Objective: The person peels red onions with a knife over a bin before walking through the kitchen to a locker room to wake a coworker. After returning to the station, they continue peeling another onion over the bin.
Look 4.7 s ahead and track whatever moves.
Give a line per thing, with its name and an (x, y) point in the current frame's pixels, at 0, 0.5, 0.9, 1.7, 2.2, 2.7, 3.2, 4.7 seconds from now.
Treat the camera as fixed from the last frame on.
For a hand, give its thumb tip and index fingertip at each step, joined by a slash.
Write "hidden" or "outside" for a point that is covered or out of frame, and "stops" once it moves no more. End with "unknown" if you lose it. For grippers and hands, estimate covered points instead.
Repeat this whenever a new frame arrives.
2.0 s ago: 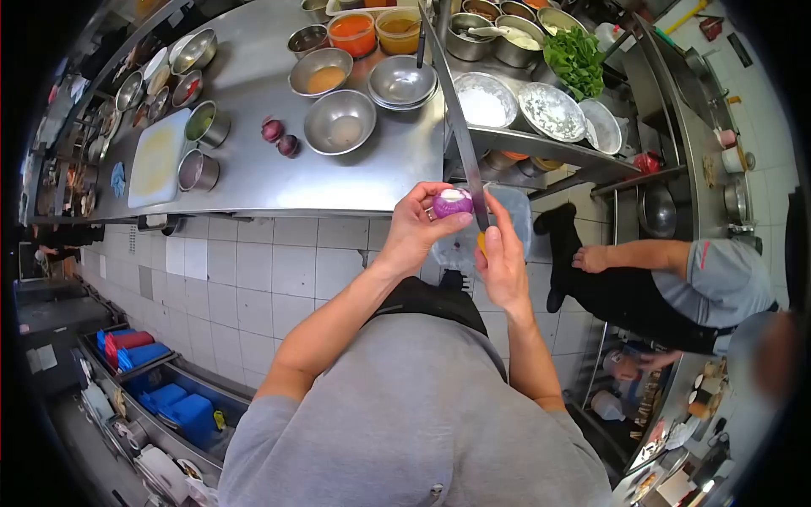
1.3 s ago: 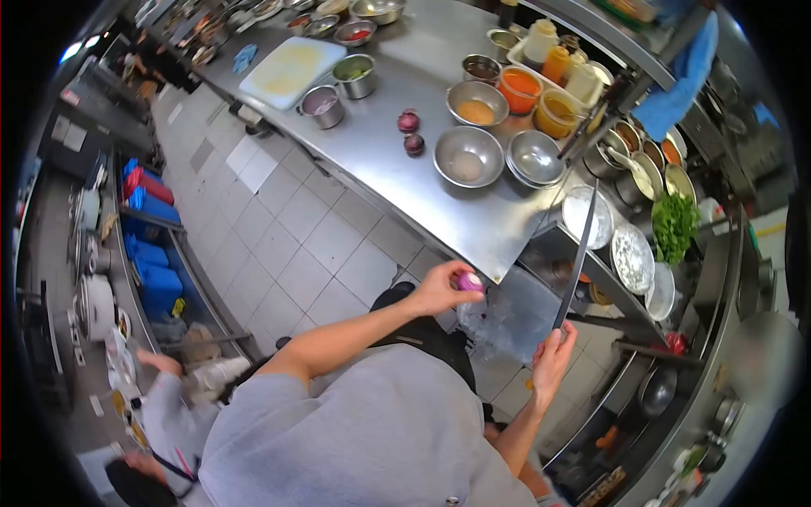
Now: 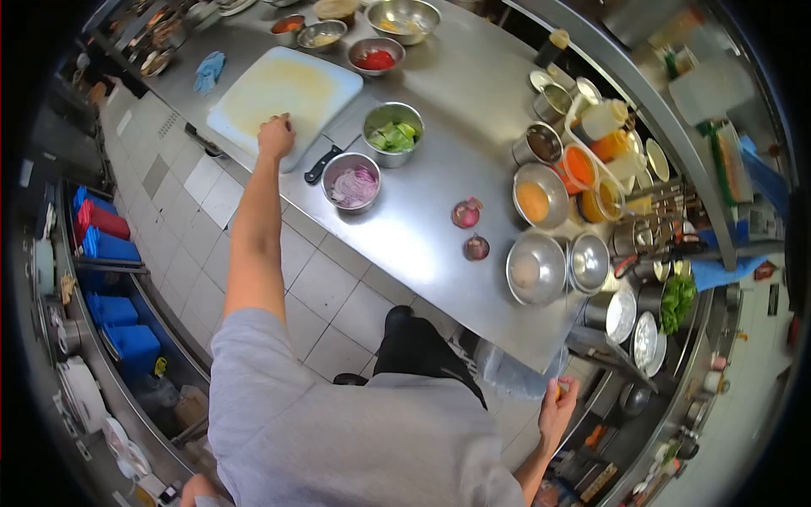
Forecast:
long knife with yellow handle: (564, 349) (555, 353) (568, 372) (631, 405) (630, 415) (631, 417) (639, 415) (640, 436)
red onion: (466, 213) (466, 213) (474, 201) (619, 407) (619, 417) (616, 423) (610, 429) (616, 405)
left hand: (291, 131)/(283, 113) (464, 217)/(455, 195) (486, 217)/(477, 188) (624, 420)/(628, 401) (621, 436)/(630, 411) (616, 443)/(626, 420) (611, 448)/(622, 424) (624, 410)/(629, 399)
right hand: (553, 380)/(559, 382) (547, 376)/(555, 375) (557, 397)/(563, 396) (611, 446)/(613, 438) (605, 460)/(604, 452) (605, 459)/(606, 451) (617, 452)/(624, 437) (622, 454)/(618, 440)

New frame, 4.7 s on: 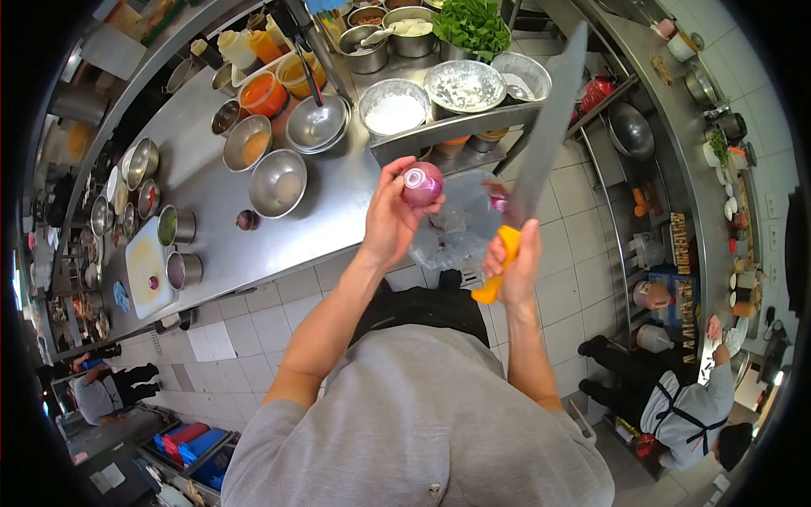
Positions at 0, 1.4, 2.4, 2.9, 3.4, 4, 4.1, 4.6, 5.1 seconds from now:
long knife with yellow handle: (535, 171) (478, 167) (407, 175) (391, 155) (387, 156) (469, 134) (446, 151) (458, 146) (413, 147)
red onion: (421, 185) (426, 188) (425, 197) (417, 206) (415, 212) (373, 190) (377, 186) (390, 186) (396, 195)
left hand: (411, 182)/(420, 162) (413, 184)/(427, 171) (429, 217)/(422, 171) (425, 230)/(409, 177) (427, 242)/(412, 191) (341, 199)/(374, 162) (344, 189)/(372, 157) (387, 204)/(380, 160) (413, 223)/(388, 171)
right hand: (534, 221)/(505, 210) (493, 218)/(497, 199) (454, 241)/(464, 197) (438, 233)/(447, 192) (427, 222)/(438, 200) (489, 191)/(466, 218) (476, 198)/(467, 210) (480, 212)/(461, 202) (443, 211)/(429, 194)

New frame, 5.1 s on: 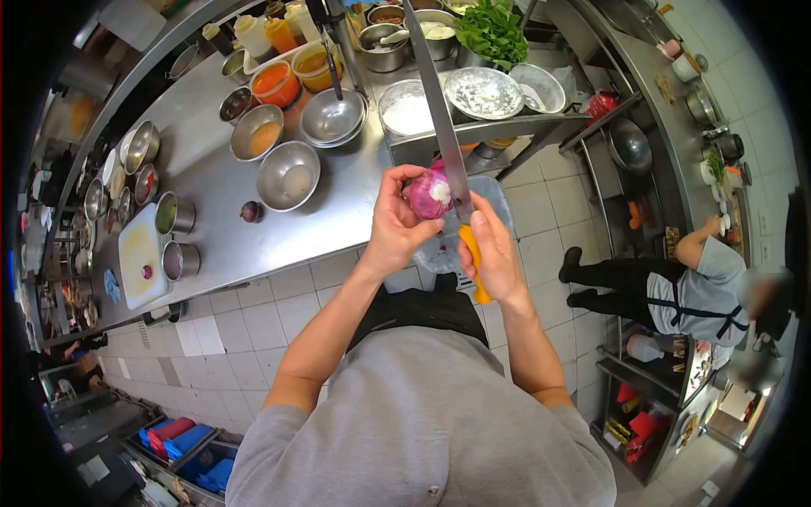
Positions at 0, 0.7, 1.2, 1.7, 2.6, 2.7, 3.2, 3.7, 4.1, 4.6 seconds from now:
long knife with yellow handle: (449, 148) (435, 150) (451, 147) (448, 150) (468, 163) (466, 160) (465, 158) (464, 171) (441, 168) (454, 165)
red onion: (428, 194) (429, 198) (421, 197) (423, 210) (419, 193) (426, 194) (443, 203) (429, 201) (442, 208) (452, 212)
left hand: (443, 223)/(422, 170) (444, 228)/(419, 178) (425, 225)/(410, 172) (409, 229)/(421, 177) (400, 196)/(420, 177) (415, 200)/(424, 176) (439, 220)/(438, 179) (407, 196)/(439, 188) (421, 203)/(448, 195) (447, 217)/(455, 199)
right hand: (477, 213)/(458, 196) (464, 218)/(452, 200) (475, 216)/(455, 199) (487, 211)/(457, 197) (493, 223)/(483, 213) (492, 228)/(484, 209) (488, 220)/(465, 206) (485, 231)/(491, 213) (481, 234)/(488, 209) (488, 229)/(472, 212)

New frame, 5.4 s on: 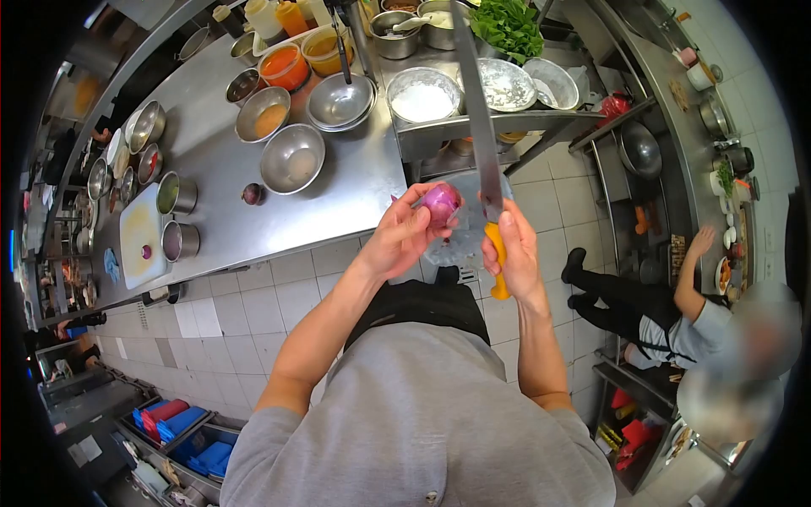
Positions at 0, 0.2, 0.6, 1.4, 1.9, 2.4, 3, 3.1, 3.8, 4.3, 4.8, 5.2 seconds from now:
long knife with yellow handle: (484, 146) (444, 156) (451, 155) (446, 154) (492, 151) (468, 156) (493, 149) (507, 151) (492, 151) (498, 150) (489, 150) (502, 147)
red onion: (438, 204) (437, 200) (444, 204) (450, 201) (445, 198) (463, 205) (469, 204) (472, 203) (492, 200) (483, 196) (478, 202) (469, 194)
left hand: (424, 208)/(446, 188) (422, 205)/(440, 186) (432, 208)/(448, 188) (444, 205)/(452, 183) (423, 198)/(454, 177) (447, 197)/(468, 192) (449, 191)/(475, 192) (450, 189)/(481, 191) (477, 181)/(495, 189) (469, 178)/(489, 187) (465, 188)/(475, 195) (459, 187)/(472, 181)
right hand: (502, 213)/(480, 199) (487, 228)/(470, 202) (480, 228)/(471, 201) (482, 230)/(477, 201) (513, 218)/(494, 199) (503, 228)/(489, 200) (515, 221)/(500, 199) (524, 218)/(506, 198) (526, 224)/(516, 195) (526, 222)/(510, 196) (513, 218)/(501, 197) (529, 217)/(506, 193)

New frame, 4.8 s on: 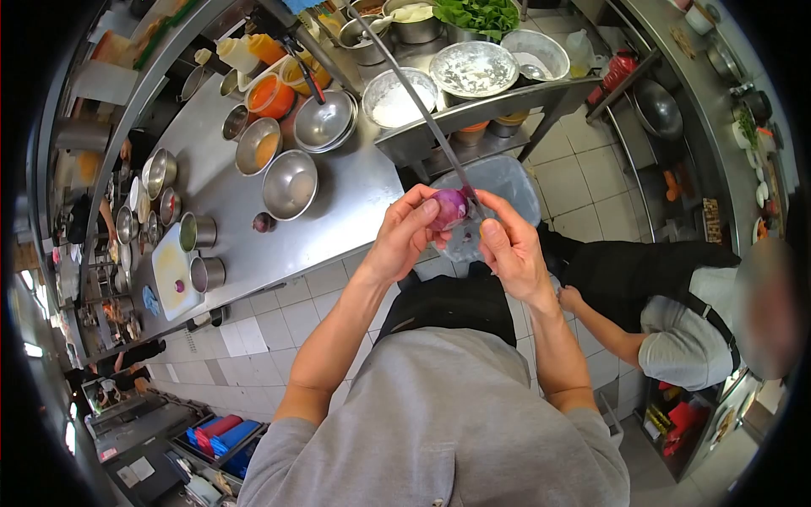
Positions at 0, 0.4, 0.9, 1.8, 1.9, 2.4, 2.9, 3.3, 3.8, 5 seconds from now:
long knife with yellow handle: (446, 151) (459, 145) (450, 144) (475, 158) (479, 161) (456, 166) (431, 172) (471, 149) (427, 154) (471, 145)
red onion: (446, 209) (433, 203) (428, 211) (428, 217) (430, 214) (449, 212) (450, 213) (449, 207) (451, 211) (443, 212)
left hand: (427, 198)/(444, 201) (417, 199)/(438, 187) (422, 219)/(434, 188) (426, 230)/(431, 196) (425, 227)/(434, 192) (429, 210)/(455, 193) (434, 202)/(459, 198) (429, 196)/(457, 195) (435, 199)/(462, 197) (432, 223)/(448, 185)
right hand: (483, 223)/(472, 199) (499, 219)/(477, 194) (481, 219)/(472, 194) (499, 221)/(505, 197) (504, 222)/(509, 198) (499, 239)/(482, 210) (484, 242)/(480, 202) (499, 229)/(482, 201) (484, 239)/(482, 198) (503, 222)/(488, 197)

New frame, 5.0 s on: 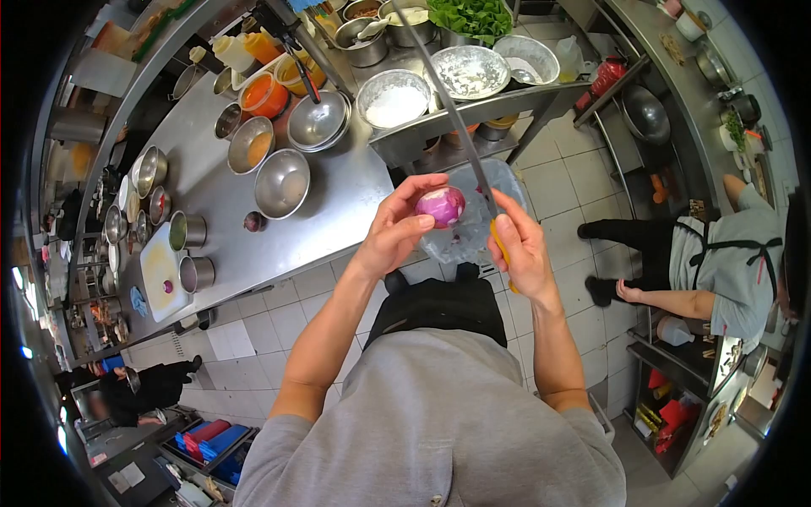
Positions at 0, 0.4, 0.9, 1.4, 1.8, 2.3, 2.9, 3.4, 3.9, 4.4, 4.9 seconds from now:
long knife with yellow handle: (466, 143) (442, 147) (437, 162) (425, 159) (452, 154) (465, 160) (473, 154) (440, 154) (438, 149) (448, 144) (489, 138)
red onion: (440, 207) (437, 200) (440, 209) (441, 202) (439, 205) (430, 179) (432, 189) (430, 188) (429, 190) (418, 201) (401, 203)
left hand: (429, 217)/(444, 181) (450, 231)/(436, 172) (453, 239)/(436, 180) (454, 233)/(438, 175) (450, 234)/(438, 176) (416, 189)/(429, 156) (420, 192)/(427, 162) (446, 217)/(420, 168) (451, 218)/(417, 172) (433, 228)/(403, 180) (385, 220)/(397, 176)
right hand: (498, 217)/(483, 194) (493, 230)/(485, 201) (480, 232)/(469, 202) (479, 234)/(467, 200) (487, 220)/(470, 198) (491, 211)/(482, 193) (497, 215)/(505, 191) (474, 218)/(458, 192) (471, 219)/(457, 191) (481, 213)/(450, 201) (505, 196)/(481, 196)

